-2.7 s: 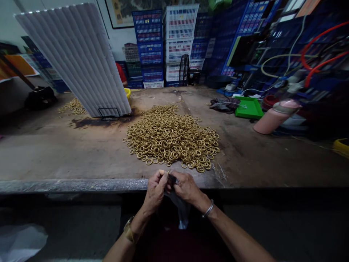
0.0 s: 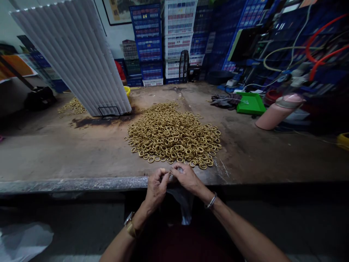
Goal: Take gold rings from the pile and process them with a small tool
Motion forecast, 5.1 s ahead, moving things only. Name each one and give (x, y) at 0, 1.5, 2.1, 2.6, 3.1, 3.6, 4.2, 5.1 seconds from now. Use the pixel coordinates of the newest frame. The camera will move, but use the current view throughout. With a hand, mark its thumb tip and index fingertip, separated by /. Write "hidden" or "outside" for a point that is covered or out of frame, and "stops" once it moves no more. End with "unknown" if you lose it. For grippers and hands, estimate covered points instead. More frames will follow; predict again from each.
small black hand tool: (179, 170) (178, 159) (180, 159) (179, 163) (179, 166) (173, 173) (175, 165) (174, 163)
small bunch of gold rings: (170, 175) (160, 185) (162, 177) (168, 169) (169, 170) (168, 171) (169, 175) (163, 171)
left hand: (169, 173)/(171, 176) (163, 171)/(164, 175) (164, 164)/(164, 165) (170, 169)/(171, 168) (169, 168)/(170, 176) (167, 168)/(168, 173) (168, 174)/(168, 180) (165, 163)/(166, 164)
right hand: (171, 169)/(172, 174) (178, 161)/(176, 157) (176, 158)/(174, 160) (171, 164)/(174, 171) (171, 165)/(173, 171) (175, 176)/(171, 177) (176, 170)/(174, 169) (172, 164)/(170, 163)

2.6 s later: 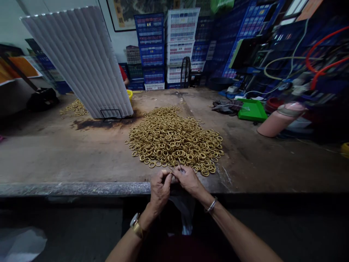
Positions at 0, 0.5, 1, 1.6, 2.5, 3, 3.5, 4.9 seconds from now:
small black hand tool: (181, 169) (181, 172) (174, 179) (177, 171) (176, 169) (180, 167) (181, 169) (161, 166)
small bunch of gold rings: (170, 175) (171, 177) (169, 177) (170, 181) (165, 177) (171, 175) (170, 178) (148, 190)
left hand: (172, 175)/(172, 174) (171, 174)/(172, 182) (169, 174)/(169, 179) (170, 181)/(170, 187) (167, 169)/(167, 169) (171, 172)/(172, 178) (169, 175)/(169, 180) (149, 175)/(152, 180)
right hand: (173, 170)/(176, 177) (173, 171)/(175, 178) (177, 182)/(173, 183) (178, 176)/(175, 175) (173, 170)/(171, 168) (172, 169)/(173, 173) (172, 171)/(173, 175) (163, 170)/(161, 167)

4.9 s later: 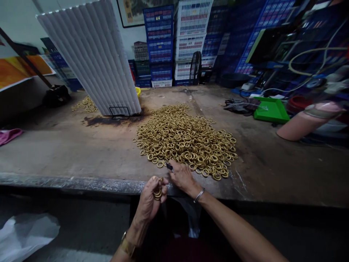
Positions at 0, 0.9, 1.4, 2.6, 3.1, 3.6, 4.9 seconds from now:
small black hand tool: (170, 167) (187, 166) (187, 170) (167, 168) (162, 167) (185, 172) (181, 185)
small bunch of gold rings: (158, 192) (166, 186) (178, 179) (159, 193) (152, 189) (169, 182) (176, 183)
left hand: (159, 176)/(161, 181) (169, 170)/(170, 169) (179, 174)/(178, 177) (160, 179)/(163, 184) (152, 176)/(153, 180) (177, 178)/(177, 178) (176, 179)/(176, 183)
right hand: (172, 171)/(170, 168) (178, 171)/(180, 174) (178, 170)/(181, 176) (168, 172)/(166, 169) (164, 170)/(162, 167) (176, 176)/(180, 179) (183, 188)/(178, 187)

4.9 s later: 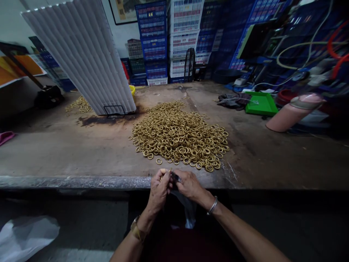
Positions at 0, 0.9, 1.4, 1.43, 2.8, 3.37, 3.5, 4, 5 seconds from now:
small black hand tool: (175, 178) (172, 169) (156, 162) (156, 162) (179, 165) (173, 174) (173, 174) (177, 162) (183, 164)
small bunch of gold rings: (170, 175) (168, 179) (150, 186) (150, 185) (169, 172) (167, 171) (168, 171) (159, 184) (171, 174)
left hand: (169, 172)/(170, 176) (167, 178)/(169, 183) (150, 174)/(153, 174) (150, 174)/(153, 174) (169, 169)/(171, 175) (169, 168)/(169, 174) (170, 170)/(169, 175) (160, 169)/(162, 176) (169, 169)/(170, 173)
right hand: (177, 180)/(173, 180) (175, 174)/(172, 171) (158, 165)/(159, 160) (159, 165)/(159, 161) (171, 166)/(172, 170) (174, 176)/(171, 177) (174, 176)/(171, 176) (176, 165)/(177, 163) (174, 167)/(177, 171)

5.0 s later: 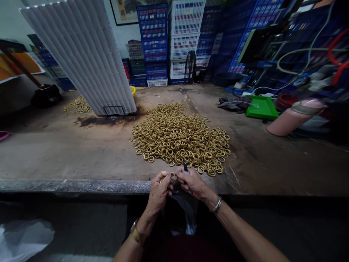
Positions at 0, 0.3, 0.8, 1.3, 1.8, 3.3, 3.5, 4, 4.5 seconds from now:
small black hand tool: (185, 168) (183, 172) (184, 168) (182, 169) (177, 180) (166, 161) (172, 160) (193, 162) (194, 162)
small bunch of gold rings: hidden hidden hidden hidden hidden hidden hidden (180, 168) (184, 174)
right hand: (176, 171)/(179, 176) (175, 173)/(174, 173) (175, 172)/(176, 175) (174, 172)/(176, 177) (177, 182)/(174, 185) (171, 165)/(169, 161) (172, 163)/(170, 162) (183, 166)/(185, 169) (186, 167)/(189, 171)

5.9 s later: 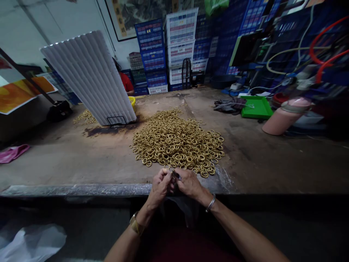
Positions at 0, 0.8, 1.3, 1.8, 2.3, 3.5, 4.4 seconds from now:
small black hand tool: (177, 175) (179, 168) (177, 172) (177, 172) (174, 177) (168, 169) (174, 168)
small bunch of gold rings: (171, 172) (169, 173) (167, 175) (170, 178) (167, 176) (157, 183) (165, 176)
left hand: (172, 172)/(171, 176) (168, 172)/(169, 176) (166, 173)/(166, 174) (169, 175)/(171, 178) (166, 174)/(167, 178) (155, 176)/(157, 178) (163, 174)/(165, 178)
right hand: (177, 177)/(175, 178) (171, 170)/(173, 179) (170, 170)/(170, 175) (169, 170)/(172, 176) (172, 178)/(171, 181) (168, 172)/(168, 169) (167, 170)/(169, 174)

